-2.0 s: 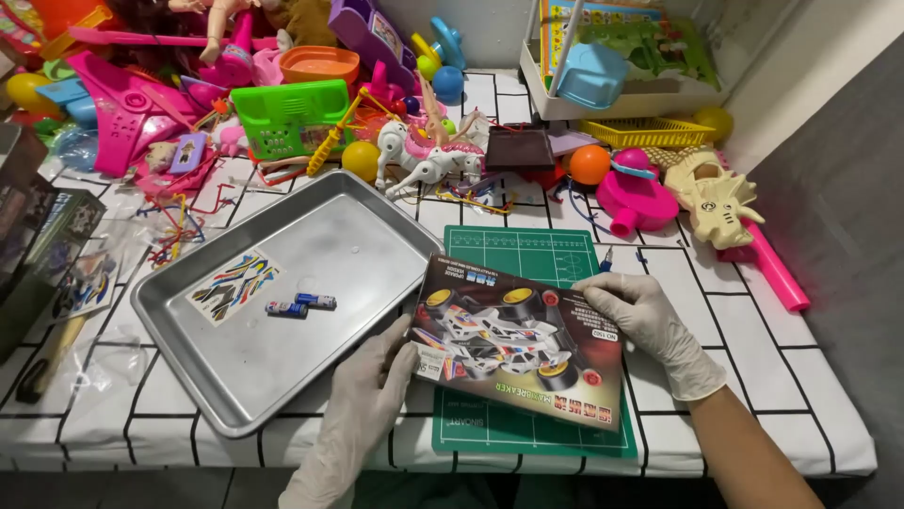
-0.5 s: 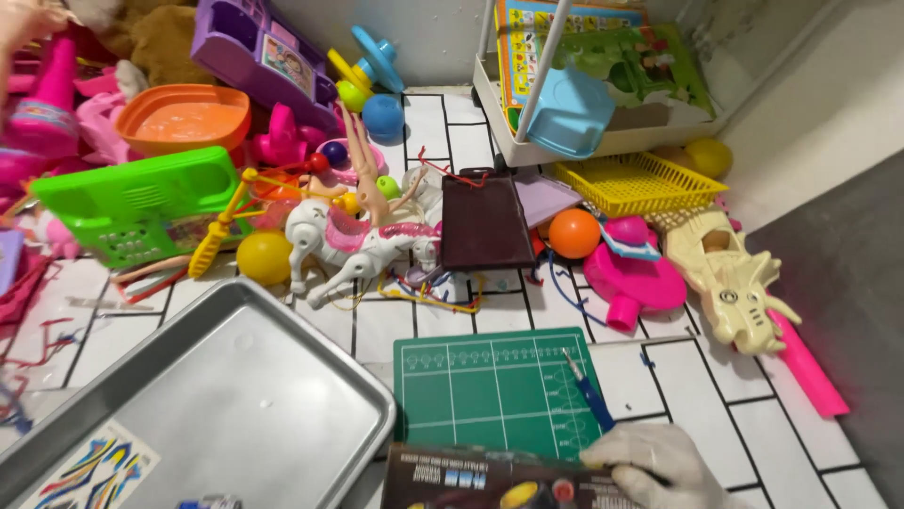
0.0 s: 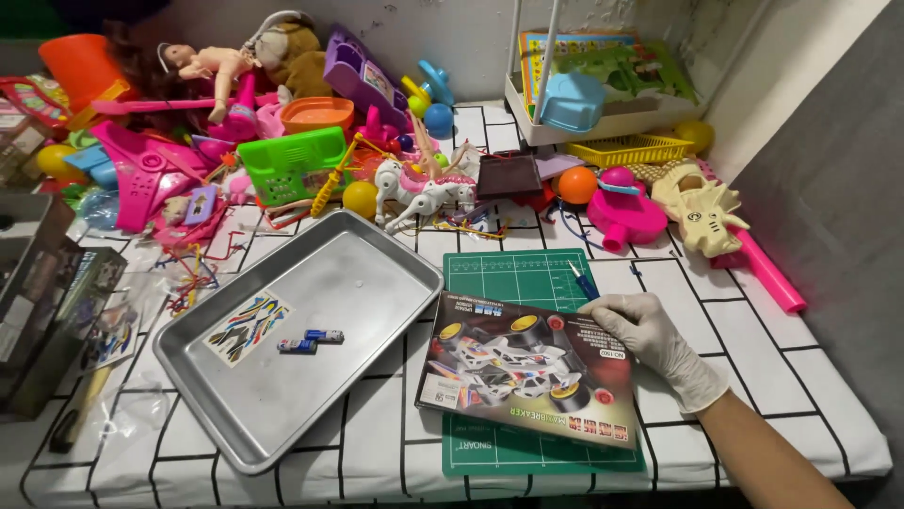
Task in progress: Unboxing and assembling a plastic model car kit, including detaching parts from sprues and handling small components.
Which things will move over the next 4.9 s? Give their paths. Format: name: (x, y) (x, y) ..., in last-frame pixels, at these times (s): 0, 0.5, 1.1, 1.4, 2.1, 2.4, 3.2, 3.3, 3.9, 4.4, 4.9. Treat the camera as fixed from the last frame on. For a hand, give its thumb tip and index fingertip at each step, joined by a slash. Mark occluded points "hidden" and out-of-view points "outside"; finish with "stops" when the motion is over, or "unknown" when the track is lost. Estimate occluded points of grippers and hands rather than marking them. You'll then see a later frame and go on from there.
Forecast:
printed model car box lid: (528, 370) (528, 388) (535, 402) (552, 413) (702, 394) (742, 410) (733, 396) (725, 395) (712, 396) (706, 392) (707, 390)
left hand: outside/(341, 502) outside (491, 326)/(489, 304) (508, 338)/(499, 338) (602, 347)/(594, 324) (649, 319)/(628, 340) (660, 318)/(646, 314) (657, 317)/(634, 314) (639, 326)/(627, 280) (629, 325)/(606, 294) (627, 319)/(609, 301)
right hand: (593, 316)/(577, 317) (595, 327)/(578, 331) (593, 333)/(577, 336) (600, 330)/(586, 334) (822, 397)/(807, 392) (866, 446)/(846, 444) (840, 432)/(832, 433) (829, 429)/(818, 432) (800, 421)/(797, 430) (790, 408)/(784, 420) (770, 390)/(760, 395)

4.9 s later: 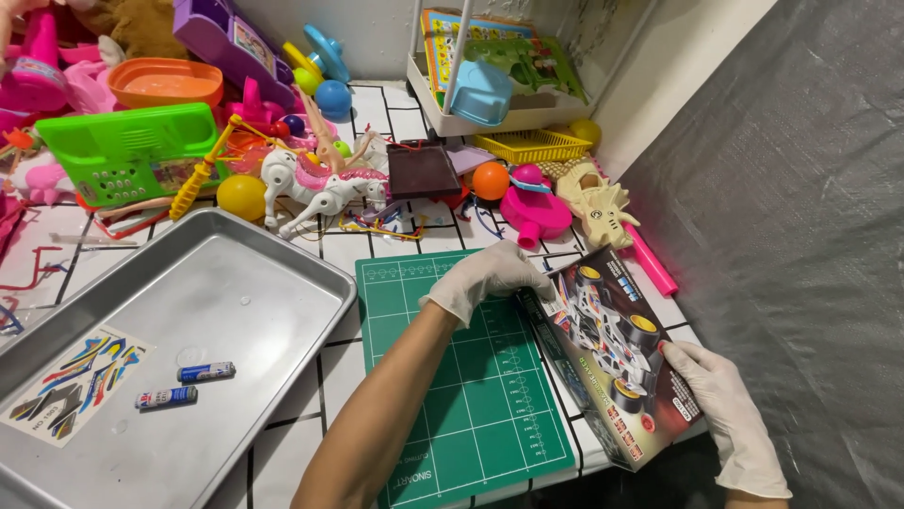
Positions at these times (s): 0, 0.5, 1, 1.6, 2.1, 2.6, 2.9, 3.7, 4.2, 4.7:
printed model car box lid: (616, 353) (620, 355) (621, 357) (625, 358) (641, 343) (710, 355) (822, 456) (471, 490) (468, 402) (491, 416)
left hand: (550, 297)/(532, 281) (550, 300)/(530, 275) (556, 295)/(532, 273) (563, 289)/(543, 267) (602, 259)/(582, 277) (714, 322)/(697, 291) outside/(801, 402) (293, 456)/(337, 417) (397, 463)/(404, 426) (396, 461)/(407, 429)
right hand: (660, 345)/(651, 350) (664, 344)/(661, 341) (663, 346)/(661, 340) (667, 346)/(665, 337) (687, 343)/(680, 334) (734, 375)/(723, 342) (794, 443)/(776, 395) outside (580, 418)/(579, 395) (653, 377)/(646, 352)

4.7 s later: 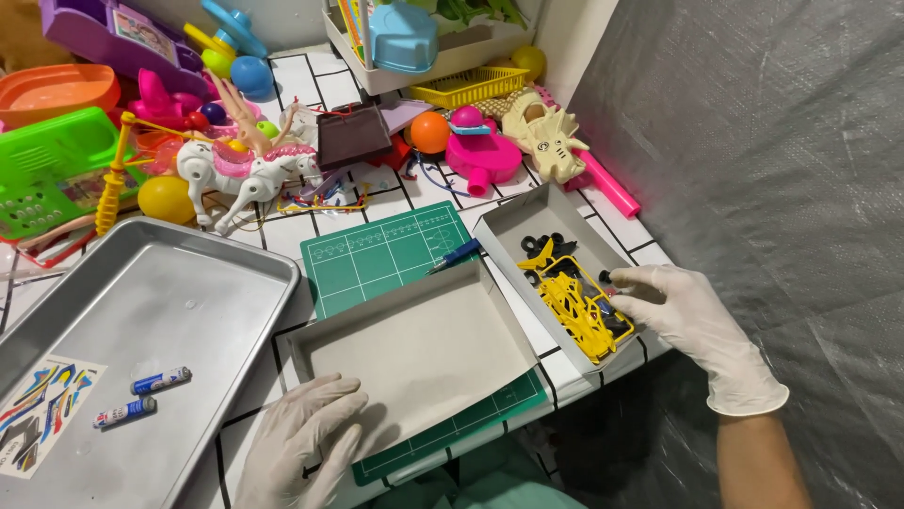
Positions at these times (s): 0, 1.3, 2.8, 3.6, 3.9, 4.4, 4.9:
yellow plastic sprue with car body: (576, 304) (613, 244) (475, 255) (454, 286) (453, 279) (504, 261) (461, 272)
left hand: (355, 431)/(361, 398) (422, 351)/(436, 297) (485, 291)/(495, 240) (501, 283)/(491, 214) (478, 278)/(475, 241) (503, 263)/(487, 255) (451, 281)/(443, 254)
right hand: (614, 302)/(608, 278) (631, 240)/(630, 196) (509, 230)/(504, 211) (502, 242)/(501, 231) (477, 245)/(481, 230) (505, 230)/(510, 219) (470, 259)/(468, 220)

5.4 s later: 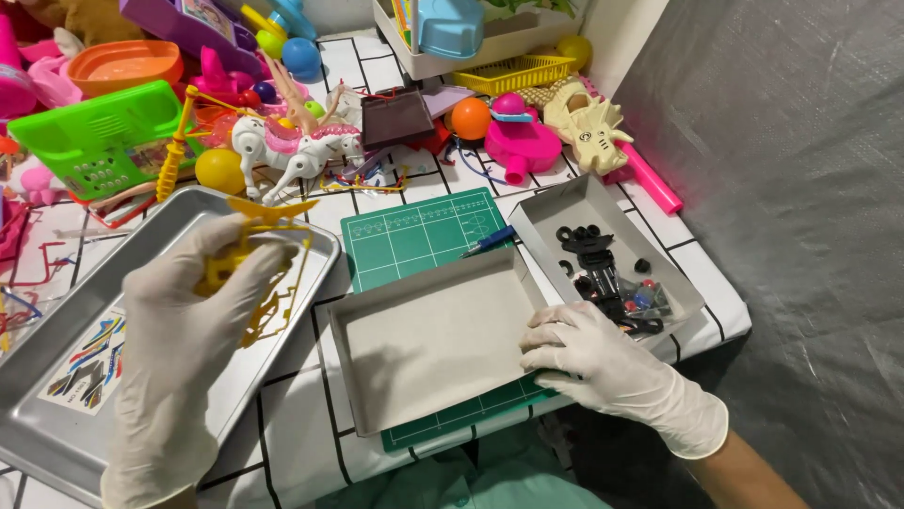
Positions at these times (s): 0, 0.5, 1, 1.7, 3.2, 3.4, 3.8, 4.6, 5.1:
printed model car box lid: (441, 339) (529, 232) (651, 192) (636, 221) stops
plain gray cardboard box base: (605, 264) (605, 264) (605, 264) (596, 280) (214, 282) (140, 288) (34, 316) outside (73, 220)
yellow plastic sprue with car body: (266, 269) (186, 317) (194, 327) (171, 337) (86, 385) (77, 392) (72, 391) outside outside
black model car chassis: (600, 280) (600, 280) (600, 280) (600, 280) (290, 277) (222, 264) (167, 314) (195, 321) (195, 321)
white card with printed reverse: hidden hidden hidden hidden hidden (268, 277) (184, 269) (224, 325) (224, 325)
small clear bag of parts: (644, 298) (644, 298) (644, 298) (644, 298) (284, 256) (169, 268) (178, 271) (193, 276) (193, 276)
left hand: (280, 255)/(263, 222) (181, 279)/(170, 260) (195, 294)/(189, 277) (167, 301)/(189, 297) (63, 361)/(62, 339) (61, 359)/(64, 338) (40, 369)/(45, 342) outside outside
right hand: (534, 381)/(524, 367) (629, 312)/(623, 298) (684, 267)/(693, 228) (650, 349)/(644, 335) (342, 278)/(321, 298) (267, 290)/(246, 303) (176, 313)/(198, 313) (143, 236)/(197, 253) (248, 206)/(240, 227)

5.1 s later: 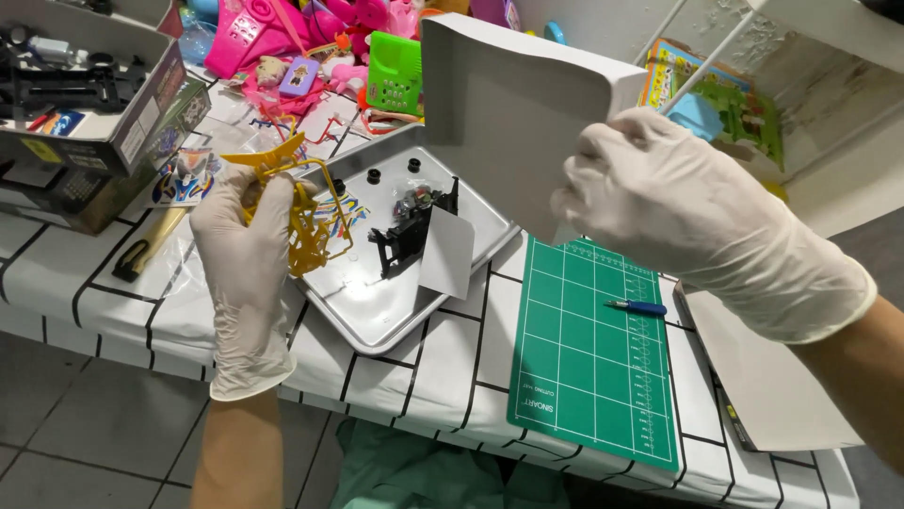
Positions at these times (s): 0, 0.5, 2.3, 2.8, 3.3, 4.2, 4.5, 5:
plain gray cardboard box base: (523, 127) (756, 295) (800, 413) (804, 414) (814, 367) stops
yellow plastic sprue with car body: (302, 209) (309, 225) hidden hidden (382, 220) (568, 253) (573, 255) (580, 252)
left hand: (282, 178)/(302, 170) (304, 169)/(311, 160) unknown
right hand: (602, 179)/(580, 190) (839, 395)/(799, 377) (843, 427)/(831, 410) (840, 444)/(826, 424) (808, 392)/(796, 359) (583, 285)/(577, 263) (585, 288)/(579, 267) (594, 285)/(588, 265)

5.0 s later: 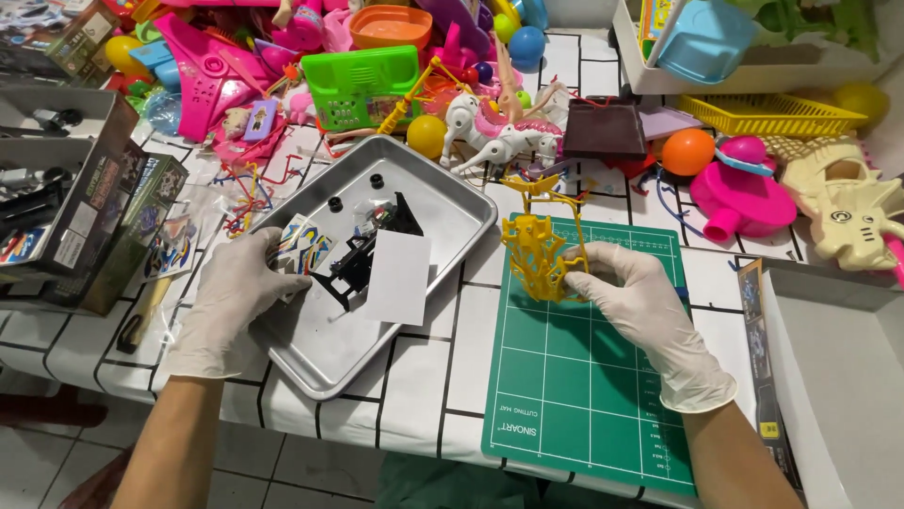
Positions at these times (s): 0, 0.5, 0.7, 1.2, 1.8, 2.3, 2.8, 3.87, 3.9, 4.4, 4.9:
yellow plastic sprue with car body: (542, 243) (547, 245) (545, 245) (542, 245) (540, 246) (539, 246) (538, 258) (554, 287) (555, 285) (553, 308) (563, 301)
colorful decal sheet: (299, 250) (242, 244) (180, 265) (185, 357) (213, 355) (213, 327) (210, 337) stops
left hand: (308, 278)/(284, 235) (227, 251)/(219, 224) (154, 270)/(157, 242) (165, 349)/(163, 319) (212, 342)/(199, 323) (223, 316)/(179, 295) (422, 305)/(403, 246) (609, 282)/(605, 238) (609, 284)/(610, 247) (594, 288)/(604, 289) (588, 277)/(606, 282)
right hand: (564, 279)/(556, 257) (573, 277)/(567, 259) (574, 281)/(565, 258) (571, 283)/(565, 261) (571, 283)/(563, 259) (573, 281)/(563, 261) (568, 292)/(556, 274) (586, 260)/(594, 240) (587, 257)/(594, 238) (586, 269)/(587, 259) (589, 264)/(596, 267)

